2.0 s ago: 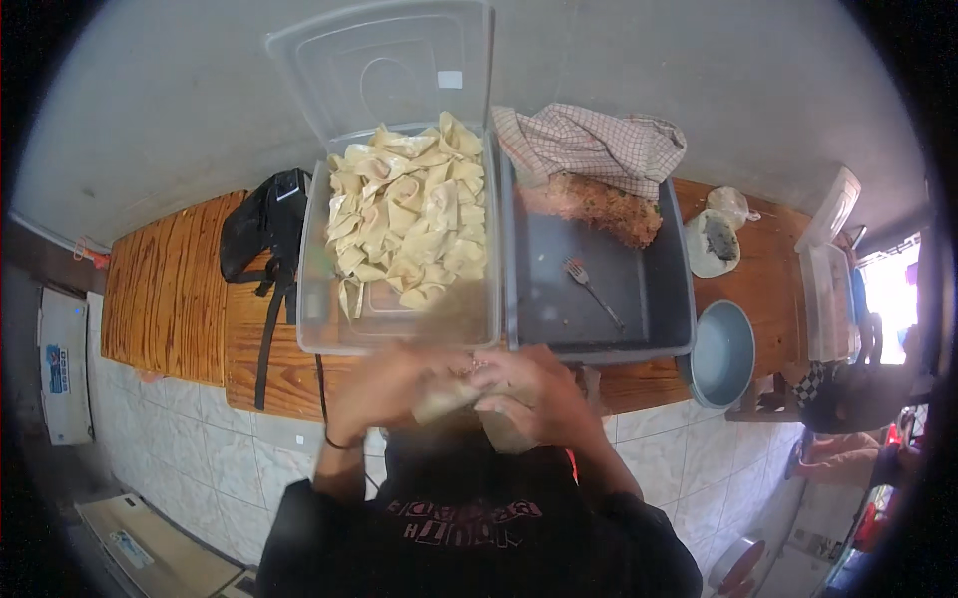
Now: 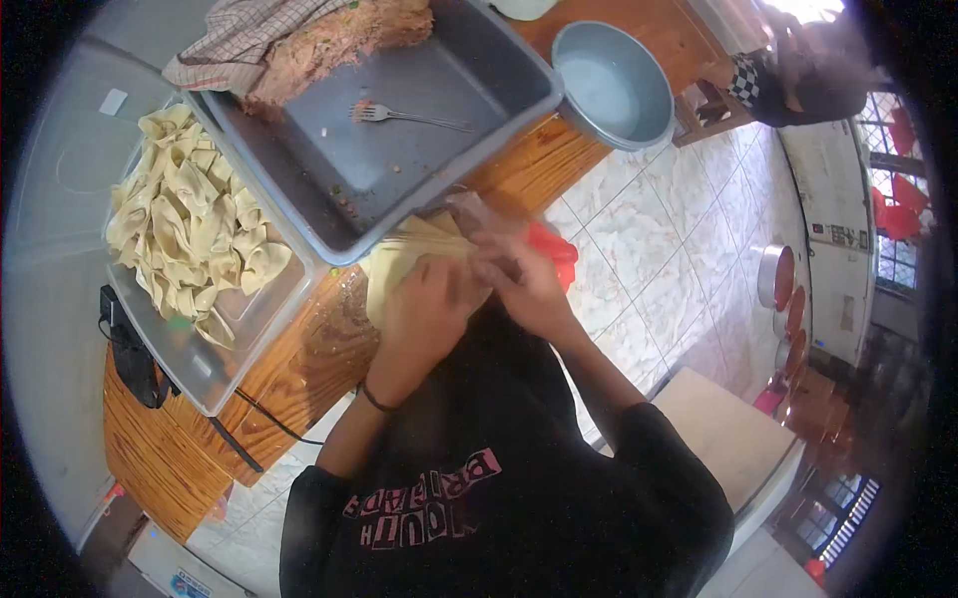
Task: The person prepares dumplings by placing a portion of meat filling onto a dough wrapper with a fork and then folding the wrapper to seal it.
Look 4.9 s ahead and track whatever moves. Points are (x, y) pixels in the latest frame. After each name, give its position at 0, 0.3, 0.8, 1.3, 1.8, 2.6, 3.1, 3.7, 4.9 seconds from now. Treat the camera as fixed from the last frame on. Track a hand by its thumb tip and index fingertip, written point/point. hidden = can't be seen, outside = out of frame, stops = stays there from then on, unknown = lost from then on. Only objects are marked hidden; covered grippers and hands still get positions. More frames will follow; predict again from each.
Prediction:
square dough wrapper: (407, 269) (439, 294) (411, 306) (407, 304) (399, 313) (393, 417) (314, 356) (213, 331) (213, 323)
metal fork: (407, 117) (407, 117) (407, 117) (407, 117) (407, 117) (407, 117) (381, 115) hidden (433, 103)
left hand: (471, 288)/(453, 269) (438, 288)/(433, 283) (392, 339)/(390, 331) (395, 346)/(394, 339) (393, 340)/(387, 323) (342, 434)/(344, 390) (273, 338)/(291, 289) (178, 325)/(176, 278) (162, 348)/(170, 267)
right hand: (484, 272)/(480, 241) (481, 275)/(479, 240) (449, 300)/(446, 262) (449, 296)/(449, 244) (449, 283)/(440, 241) (396, 412)/(346, 344) (383, 151)/(379, 113) (409, 80)/(390, 71) (436, 121)/(423, 105)

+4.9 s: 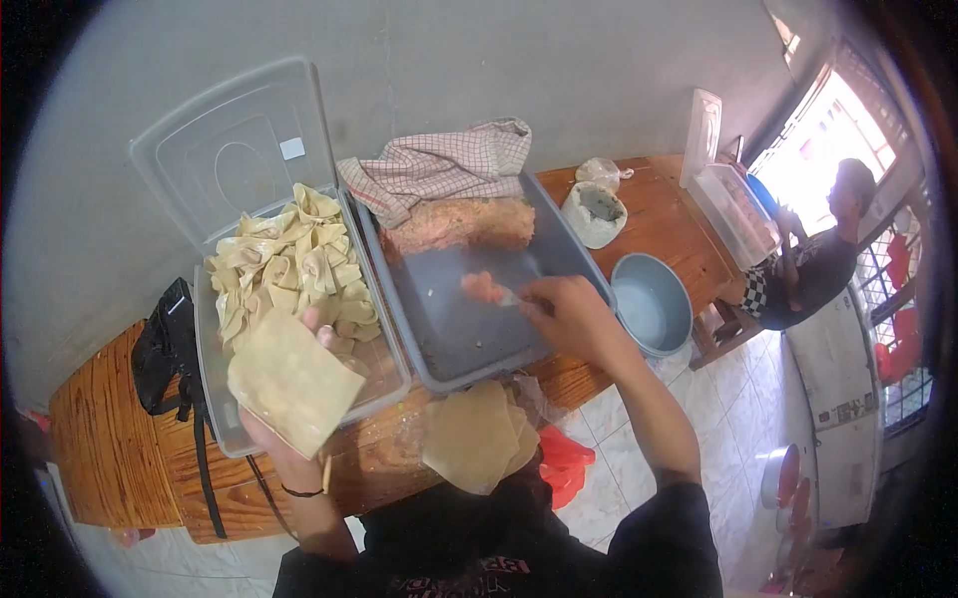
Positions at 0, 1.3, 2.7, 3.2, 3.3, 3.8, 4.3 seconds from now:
square dough wrapper: (293, 381) (397, 442) (431, 437) (426, 448) (425, 446) (405, 456) (449, 416)
metal fork: (513, 299) (472, 430) (466, 329) stops
small portion of meat filling: (481, 286) (403, 449) (452, 450) (445, 463) (439, 459) hidden hidden
left hand: (235, 366)/(279, 314) (365, 404)/(430, 373) (421, 387)/(466, 372) (368, 413)/(429, 383) (365, 415)/(429, 381) (366, 408)/(435, 369) (401, 407)/(459, 375)
right hand: (528, 309)/(520, 296) (533, 433)/(496, 430) (511, 420)/(502, 370) (462, 451)/(461, 389) (479, 400)/(488, 339) (443, 463)/(406, 447) (492, 429)/(492, 404)

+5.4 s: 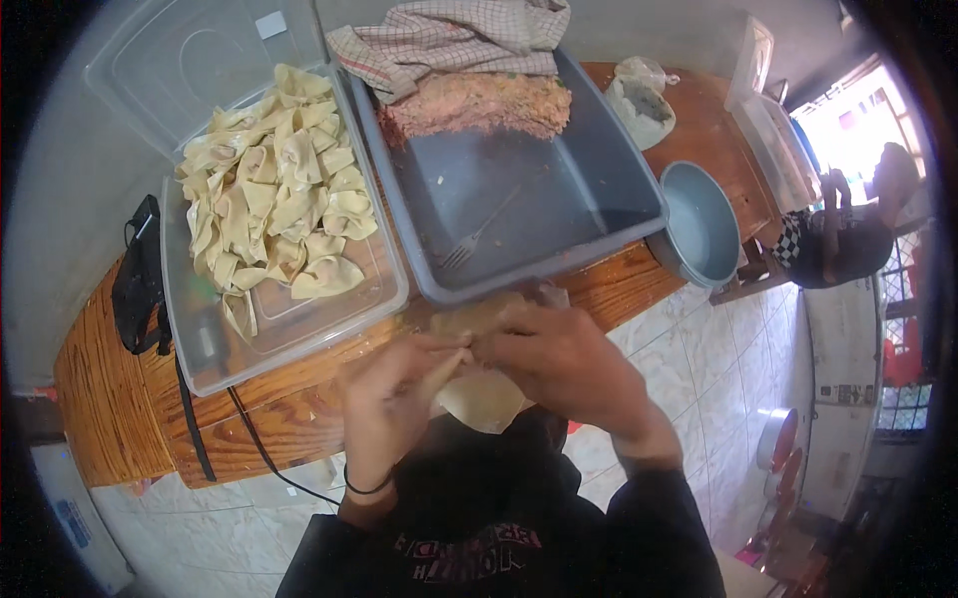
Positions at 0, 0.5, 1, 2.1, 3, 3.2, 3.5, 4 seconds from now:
square dough wrapper: (446, 371) (455, 329) (470, 335) (481, 339) (362, 202) (325, 164) stops
left hand: (446, 356)/(436, 350) (467, 338)/(463, 339) (485, 337)/(477, 353) (469, 355)/(458, 328) (411, 337)/(367, 234) (517, 428)/(528, 370) (528, 404)/(528, 371) (525, 389)/(511, 355)
right hand: (491, 367)/(474, 340) (681, 236)/(696, 225) (596, 265)/(617, 199) (512, 337)/(524, 261) (490, 401)/(504, 322) (557, 369)/(578, 303) (569, 367)/(581, 330) (538, 385)/(541, 341)

